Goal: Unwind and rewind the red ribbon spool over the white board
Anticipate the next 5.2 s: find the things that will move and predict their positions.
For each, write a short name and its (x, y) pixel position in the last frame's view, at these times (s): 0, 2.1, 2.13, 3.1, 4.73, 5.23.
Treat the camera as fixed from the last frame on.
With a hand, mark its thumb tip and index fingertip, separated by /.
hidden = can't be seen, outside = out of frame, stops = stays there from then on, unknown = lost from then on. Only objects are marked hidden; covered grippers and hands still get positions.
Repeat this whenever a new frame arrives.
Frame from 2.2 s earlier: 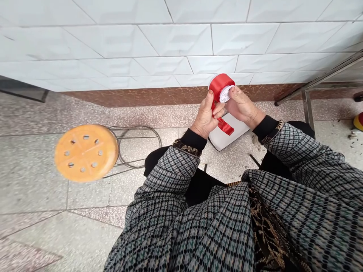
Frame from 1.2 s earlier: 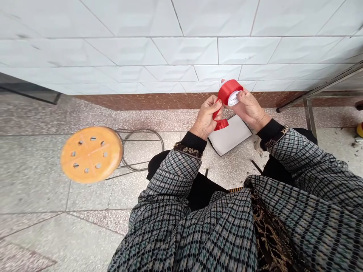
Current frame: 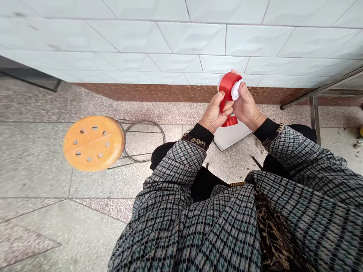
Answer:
white spool wound with red ribbon: (231, 86) (218, 128) (218, 129) (220, 125) (217, 128) (217, 128)
small red ribbon roll: hidden (223, 139) (223, 139) hidden (223, 129) (225, 131)
right hand: (241, 77)/(221, 73) (226, 140)/(228, 141) (225, 139)/(227, 141) unknown

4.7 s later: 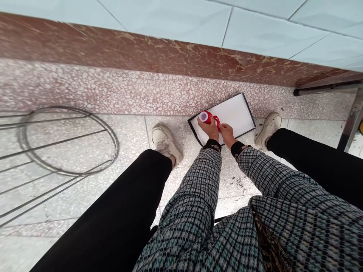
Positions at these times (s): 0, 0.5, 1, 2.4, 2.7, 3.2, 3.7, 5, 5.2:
white spool wound with red ribbon: (205, 118) (206, 119) (241, 100) (357, 131) (326, 134) (277, 145) (278, 139) (296, 139) (290, 138)
left hand: (212, 117)/(200, 115) (213, 118)/(201, 116) (246, 104)/(239, 98) (301, 175)/(284, 151) (271, 162)/(259, 154) (245, 163)/(244, 155) (266, 160)/(232, 164) (289, 164)/(253, 166) (290, 159)/(251, 165)
right hand: (218, 126)/(220, 126) (227, 126)/(230, 128) (251, 104)/(248, 86) (342, 165)/(332, 110) (306, 157)/(305, 124) (273, 160)/(275, 148) (271, 151)/(279, 140) (289, 160)/(279, 124) (285, 158)/(276, 124)

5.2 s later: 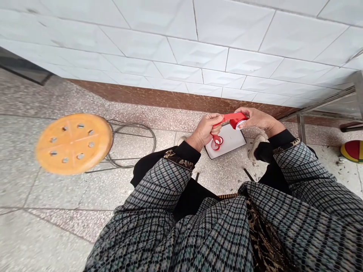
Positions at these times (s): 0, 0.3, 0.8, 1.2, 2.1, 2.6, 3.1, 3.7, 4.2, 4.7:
white spool wound with red ribbon: (239, 121) (239, 118) (238, 113) (237, 111) (233, 116) (240, 111) (237, 114) (240, 110) (241, 109) (241, 106)
left hand: (228, 117)/(218, 122) (229, 117)/(221, 123) (228, 111)/(224, 122) (229, 112)/(222, 122) (232, 116)/(226, 118) (229, 115)/(223, 119) (226, 114)/(216, 118) (229, 114)/(218, 121) (230, 114)/(224, 123) (230, 115)/(222, 122)
right hand: (237, 128)/(234, 117) (237, 125)/(234, 114) (237, 117)/(233, 107) (238, 115)/(232, 104) (235, 122)/(227, 112) (238, 120)/(235, 109) (237, 123)/(234, 112) (244, 116)/(236, 107) (248, 112)/(238, 104) (247, 111)/(237, 101)

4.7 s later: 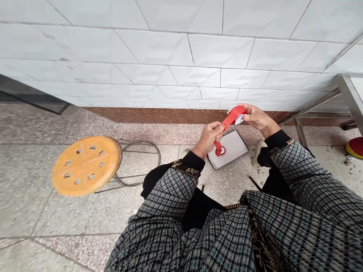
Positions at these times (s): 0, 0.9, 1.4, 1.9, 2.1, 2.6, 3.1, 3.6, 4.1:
white spool wound with red ribbon: (237, 115) (231, 120) (232, 128) (238, 122) (238, 120) (237, 120) (237, 117) (234, 120) (231, 129)
left hand: (227, 124)/(222, 131) (229, 127)/(227, 123) (232, 132)/(228, 129) (228, 127)/(223, 133) (228, 128)/(225, 133) (229, 126)/(227, 135) (230, 127)/(227, 136) (230, 124)/(226, 121) (231, 132)/(225, 129)
right hand: (243, 119)/(233, 111) (240, 122)/(227, 117) (235, 138)/(227, 127) (240, 130)/(233, 119) (241, 128)/(232, 118) (243, 125)/(231, 116) (244, 121)/(230, 112) (242, 121)/(230, 117) (234, 135)/(225, 123)

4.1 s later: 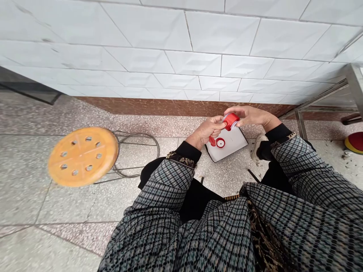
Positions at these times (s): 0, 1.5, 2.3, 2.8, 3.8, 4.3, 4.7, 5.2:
white spool wound with red ribbon: (231, 121) (234, 112) (232, 111) (232, 122) (236, 110) (232, 109) (229, 120) (234, 119)
left hand: (231, 124)/(225, 121) (232, 117)/(226, 125) (232, 117)/(227, 114) (232, 125)/(229, 121) (228, 114)/(225, 125) (229, 112)/(226, 109) (229, 119)/(224, 121) (230, 120)/(225, 120)
right hand: (234, 127)/(224, 115) (242, 116)/(225, 105) (239, 111)/(223, 110) (235, 130)/(226, 118) (241, 116)/(231, 106) (237, 113)/(230, 109) (234, 122)/(225, 108) (235, 128)/(228, 117)

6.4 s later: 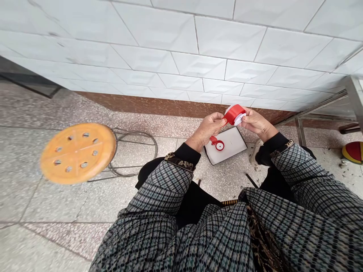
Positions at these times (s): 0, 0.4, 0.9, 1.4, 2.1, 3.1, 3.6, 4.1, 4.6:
white spool wound with red ribbon: (235, 115) (234, 115) (231, 127) (235, 120) (238, 115) (231, 118) (236, 119) (239, 113) (235, 115)
left hand: (232, 119)/(224, 120) (233, 119)/(230, 116) (234, 129)/(228, 128) (231, 122)/(226, 121) (231, 121)/(222, 124) (231, 120)/(225, 120) (233, 122)/(227, 121) (231, 121)/(223, 126) (233, 120)/(227, 127)
right hand: (241, 119)/(231, 109) (240, 120)/(232, 113) (233, 135)/(225, 122) (235, 128)/(230, 116) (240, 121)/(233, 111) (235, 122)/(227, 116) (236, 128)/(230, 116) (240, 122)/(235, 109) (240, 122)/(230, 109)

